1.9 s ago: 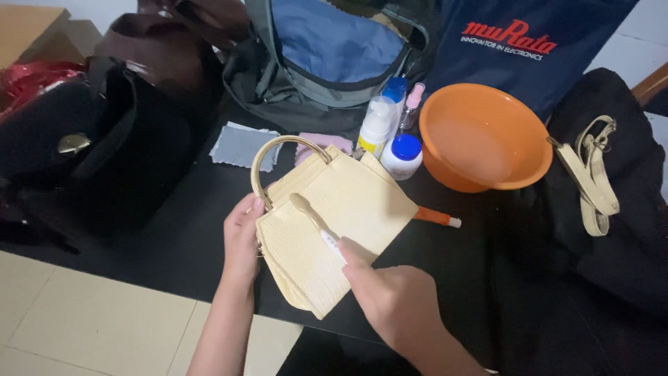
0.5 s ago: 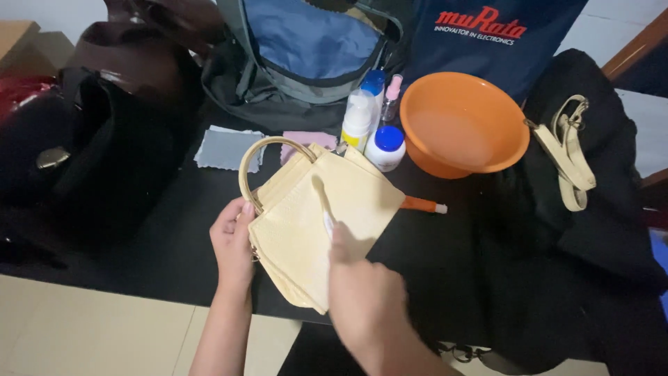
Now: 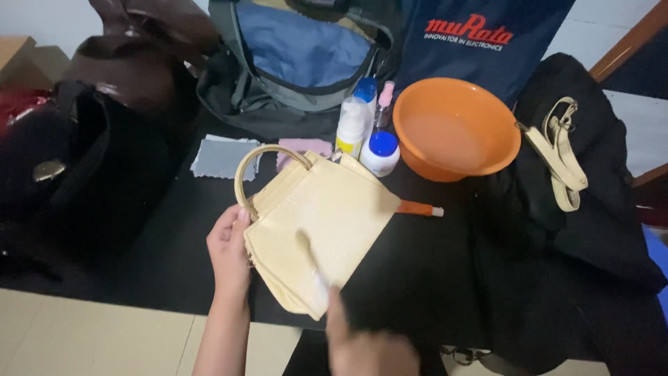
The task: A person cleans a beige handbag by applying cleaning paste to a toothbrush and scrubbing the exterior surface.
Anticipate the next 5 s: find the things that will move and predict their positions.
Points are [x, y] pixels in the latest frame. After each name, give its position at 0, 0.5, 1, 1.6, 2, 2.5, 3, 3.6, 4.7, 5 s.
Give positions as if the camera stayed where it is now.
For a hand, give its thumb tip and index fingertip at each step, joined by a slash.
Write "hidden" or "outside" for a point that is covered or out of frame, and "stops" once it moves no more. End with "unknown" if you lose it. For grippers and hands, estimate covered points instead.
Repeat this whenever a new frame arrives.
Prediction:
white and beige toothbrush: [320, 279] [338, 256] [373, 247] [380, 232] [317, 262] [305, 311] [356, 287] [338, 261] [311, 308] [283, 257]
left hand: [246, 211]/[261, 208] [246, 209]/[263, 207] [244, 206]/[260, 220] [246, 209]/[260, 230] [245, 210]/[257, 233] [246, 208]/[259, 215] [246, 210]/[262, 222] [245, 209]/[262, 219] [241, 211]/[260, 219] [240, 214]/[257, 222]
right hand: [335, 358]/[333, 292] [369, 310]/[348, 262] [391, 258]/[369, 256] [403, 243]/[386, 232] [342, 289]/[329, 266] [310, 283]/[297, 242] [386, 323]/[370, 285] [357, 315]/[346, 272] [338, 352]/[313, 312] [308, 300]/[294, 265]

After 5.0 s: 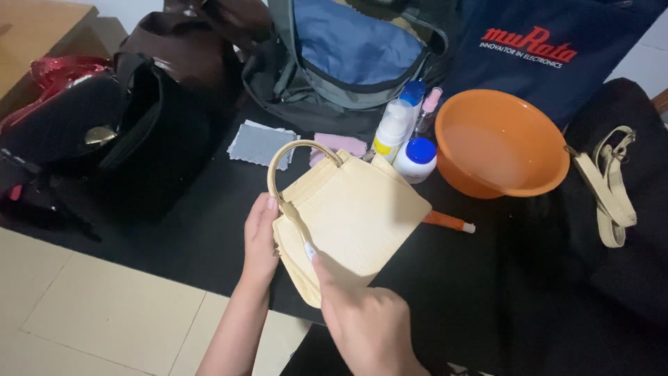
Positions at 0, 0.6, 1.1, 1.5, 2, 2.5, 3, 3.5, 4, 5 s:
white and beige toothbrush: [310, 249] [321, 241] [331, 227] [326, 236] [302, 287] [296, 278] [316, 271] [307, 288] [325, 278] [348, 275]
right hand: [329, 295]/[321, 258] [347, 289]/[336, 247] [342, 275]/[334, 240] [339, 294]/[327, 249] [310, 325]/[309, 286] [304, 321]/[303, 278] [328, 320]/[322, 271] [327, 328]/[311, 287] [341, 324]/[333, 279] [364, 311]/[358, 275]

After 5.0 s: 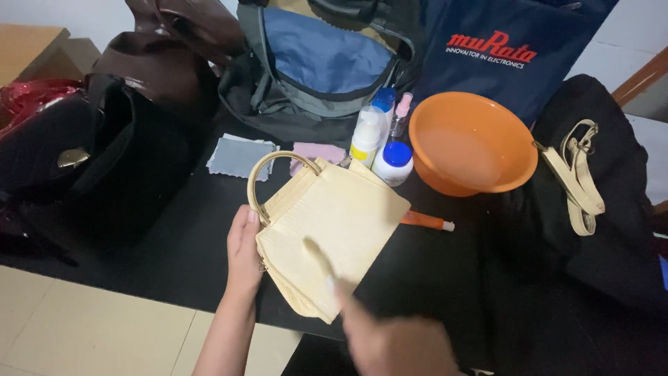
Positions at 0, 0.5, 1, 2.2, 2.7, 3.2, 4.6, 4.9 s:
beige handbag: [327, 234] [319, 237] [309, 253] [308, 254] [310, 257] [310, 256] [304, 240] [307, 242]
white and beige toothbrush: [332, 282] [384, 245] [351, 285] [379, 235] [380, 232] [372, 225] [393, 247] [316, 270]
left hand: [255, 214]/[269, 227] [254, 203]/[264, 217] [244, 205]/[252, 223] [248, 206]/[261, 223] [249, 208]/[262, 227] [256, 204]/[265, 218] [237, 206]/[248, 222] [236, 209]/[250, 221]
right hand: [349, 317]/[341, 282] [402, 281]/[388, 248] [383, 320]/[366, 281] [410, 261]/[392, 241] [409, 250]/[384, 234] [403, 243]/[383, 230] [404, 267]/[395, 235] [337, 303]/[333, 262]

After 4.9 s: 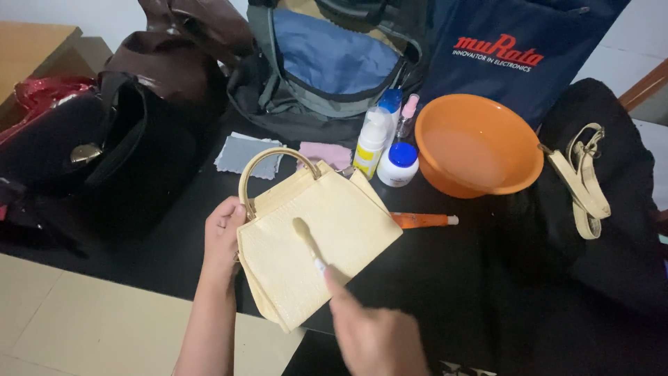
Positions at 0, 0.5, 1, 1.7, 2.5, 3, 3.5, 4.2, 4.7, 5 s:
beige handbag: [312, 238] [310, 239] [329, 246] [322, 230] [323, 230] [319, 229] [319, 226] stops
white and beige toothbrush: [320, 265] [333, 248] [353, 234] [375, 232] [362, 277] [380, 268] [385, 286] [404, 274] [371, 301] [382, 290]
left hand: [244, 204]/[256, 217] [245, 206]/[255, 216] [259, 237]/[271, 242] [259, 207]/[266, 214] [261, 196]/[269, 200] [256, 195]/[268, 200] [256, 193]/[267, 199] [255, 190]/[265, 199] stops
right hand: [341, 299]/[338, 258] [351, 297]/[337, 260] [366, 273]/[356, 236] [370, 284]/[372, 247] [392, 308]/[380, 267] [421, 286]/[416, 253] [408, 326]/[400, 291] [419, 319]/[411, 284] [421, 307]/[419, 276] [421, 303]/[421, 271]

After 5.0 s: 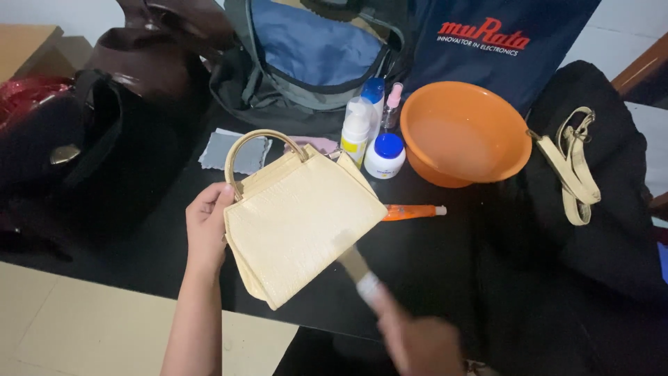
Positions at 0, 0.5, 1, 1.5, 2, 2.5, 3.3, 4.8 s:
beige handbag: [299, 219] [298, 218] [303, 223] [296, 218] [299, 220] [308, 233] [304, 225] [298, 216]
white and beige toothbrush: [368, 284] [384, 269] [324, 332] [338, 286] [347, 271] [332, 289] [334, 243] [351, 241]
left hand: [231, 186]/[244, 192] [230, 185]/[245, 189] [231, 196]/[244, 202] [221, 201]/[236, 210] [233, 201]/[243, 204] [247, 204]/[260, 198] [222, 217]/[260, 210] [208, 222]/[258, 210]
right hand: [407, 296]/[407, 264] [388, 306]/[388, 275] [359, 344]/[345, 323] [354, 328]/[346, 302] [341, 350]/[325, 331] [360, 316]/[352, 277] [342, 285]/[339, 256] [360, 288]/[353, 255]

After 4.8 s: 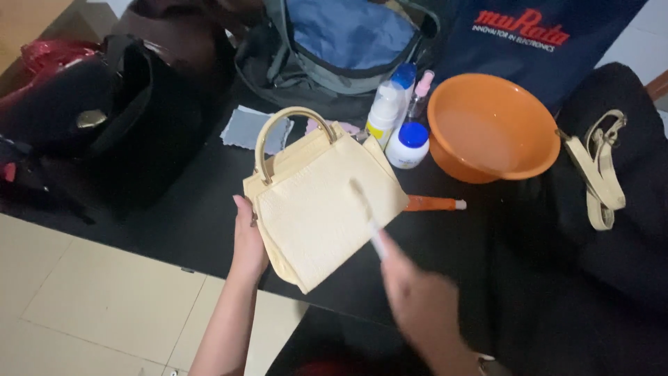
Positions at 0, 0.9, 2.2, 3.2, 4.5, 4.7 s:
beige handbag: [326, 201] [325, 199] [315, 191] stops
white and beige toothbrush: [375, 230] [410, 233] [394, 250] [357, 265] [384, 252] [361, 279]
left hand: [239, 199]/[285, 192] [241, 197]/[280, 185] [244, 190]/[271, 195] [249, 188]/[272, 197] [244, 190]/[262, 188] [248, 189]/[263, 188]
right hand: [381, 277]/[376, 244] [411, 279]/[410, 248] [407, 291]/[400, 263] [387, 287]/[383, 260] [406, 289]/[399, 260] [393, 309]/[382, 276]

